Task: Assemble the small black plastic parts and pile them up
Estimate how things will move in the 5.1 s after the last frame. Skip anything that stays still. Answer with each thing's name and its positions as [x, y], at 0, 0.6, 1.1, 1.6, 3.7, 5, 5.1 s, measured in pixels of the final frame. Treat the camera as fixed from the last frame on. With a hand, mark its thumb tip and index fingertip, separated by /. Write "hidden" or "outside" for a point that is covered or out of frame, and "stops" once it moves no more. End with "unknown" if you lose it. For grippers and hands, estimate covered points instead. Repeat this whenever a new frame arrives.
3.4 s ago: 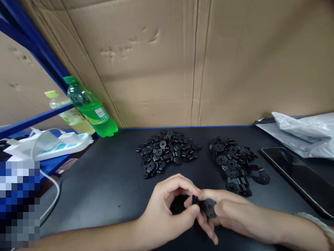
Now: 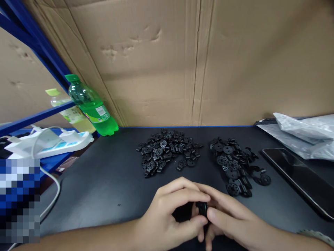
black plastic disc clip: [202, 208] [201, 217] hidden hidden hidden hidden hidden
black plastic disc clip: [181, 165] [181, 165] [181, 165] [181, 165] [181, 165] [190, 200] [192, 200]
left hand: [205, 219]/[215, 201] [213, 231]/[221, 211] unknown
right hand: [207, 210]/[185, 188] [201, 215]/[182, 197] unknown

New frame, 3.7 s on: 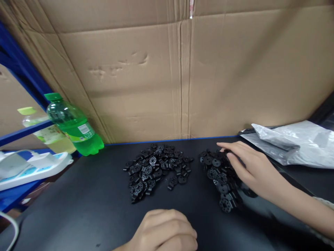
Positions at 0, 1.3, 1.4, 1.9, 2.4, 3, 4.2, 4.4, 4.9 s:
black plastic disc clip: [173, 182] [184, 227] [186, 226] [197, 239] [197, 245] [202, 250] hidden hidden hidden
left hand: outside/[206, 248] [184, 231]/[191, 223] [186, 231]/[194, 220] outside/[203, 236] outside/[202, 249] outside/[204, 250] [178, 219]/[188, 217] [179, 219]/[187, 218] [184, 225]/[195, 205]
right hand: [227, 152]/[216, 145] [205, 222]/[194, 224] [204, 223]/[194, 217] [195, 240]/[184, 245] [189, 240]/outside [198, 250]/outside [227, 167]/[212, 162] [227, 157]/[216, 154] [225, 174]/[212, 170]

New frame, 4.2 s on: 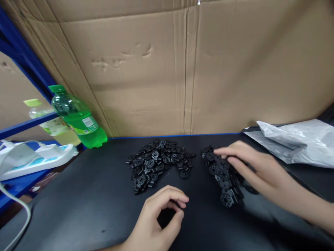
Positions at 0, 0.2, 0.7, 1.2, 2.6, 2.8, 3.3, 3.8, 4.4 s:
black plastic disc clip: [184, 174] [184, 174] [184, 174] [188, 204] [201, 236] [201, 238] [197, 231] [198, 240] [207, 242]
left hand: [180, 210]/[189, 208] [180, 210]/[188, 209] [185, 216]/[196, 198] [181, 214]/[191, 200] outside/[210, 235] outside/[208, 237] [189, 228]/[190, 228] [193, 233]/[184, 230] [184, 233]/outside
right hand: [230, 162]/[215, 157] [231, 153]/[220, 150] [227, 169]/[215, 165] [214, 224]/[196, 225] [196, 235]/[193, 244] [199, 242]/outside outside/[178, 227] outside/[195, 232] [210, 237]/[207, 239]

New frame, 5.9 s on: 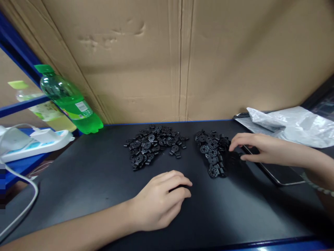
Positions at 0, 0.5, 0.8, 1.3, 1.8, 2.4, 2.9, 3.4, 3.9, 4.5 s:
black plastic disc clip: [234, 158] [233, 153] [237, 148] [235, 157] [232, 159] [236, 149] [232, 159] [228, 160] hidden hidden
black plastic disc clip: [175, 151] [175, 151] [175, 151] [175, 151] [175, 151] [175, 151] [175, 151] [175, 151] [178, 159] hidden
left hand: [182, 197]/[191, 199] [181, 196]/[190, 200] [180, 197]/[190, 201] [180, 197]/[190, 201] [180, 198]/[189, 203] [179, 201]/[188, 204] [179, 200]/[188, 203] [179, 201]/[188, 205] [178, 189]/[180, 166] [175, 175]/[179, 169]
right hand: [240, 155]/[230, 151] [232, 154]/[232, 157] [239, 145]/[245, 147] [236, 160]/[242, 155] [236, 160]/[235, 157] [239, 147]/[238, 149] [234, 157]/[230, 156] [228, 156]/[229, 151] [198, 210]/[193, 219] [190, 207]/[176, 210]

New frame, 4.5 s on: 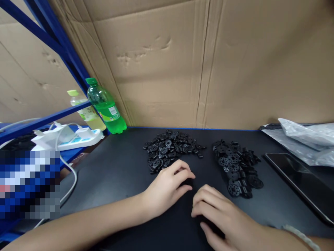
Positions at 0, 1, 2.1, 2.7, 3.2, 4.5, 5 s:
black plastic disc clip: hidden [205, 210] [202, 202] [200, 199] [273, 144] hidden hidden
black plastic disc clip: hidden [188, 164] [188, 164] [188, 164] [188, 164] hidden [194, 187]
left hand: [192, 184]/[196, 179] [212, 223]/[214, 211] [198, 198]/[191, 191] [194, 190]/[193, 192] [196, 196]/[200, 198] [193, 193]/[199, 176] [196, 191]/[204, 182]
right hand: [207, 223]/[191, 222] [199, 214]/[197, 216] [203, 218]/[186, 208] [206, 203]/[199, 201] [278, 140]/[277, 137] unknown

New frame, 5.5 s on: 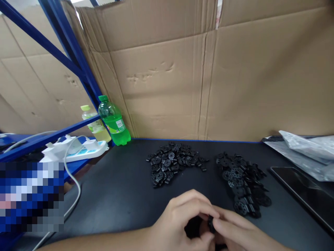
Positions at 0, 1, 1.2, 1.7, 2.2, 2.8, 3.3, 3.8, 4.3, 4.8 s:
black plastic disc clip: [211, 224] [215, 234] [215, 232] [217, 236] [216, 238] [213, 236] [205, 220] [206, 214] [208, 211] [266, 177]
left hand: [209, 232]/[223, 221] outside/[219, 231] outside/[220, 231] outside/[225, 232] outside/[224, 232] [211, 234]/[216, 229] [205, 205]/[201, 199] [206, 211]/[208, 211] [198, 203]/[205, 202] [195, 199]/[205, 194]
right hand: [211, 220]/[200, 221] [214, 236]/[202, 233] [220, 245]/[205, 236] outside/[211, 242] outside/[204, 237] outside/[199, 238] outside/[195, 233] [203, 223]/[188, 204] [210, 212]/[204, 211] [270, 171]/[262, 172]

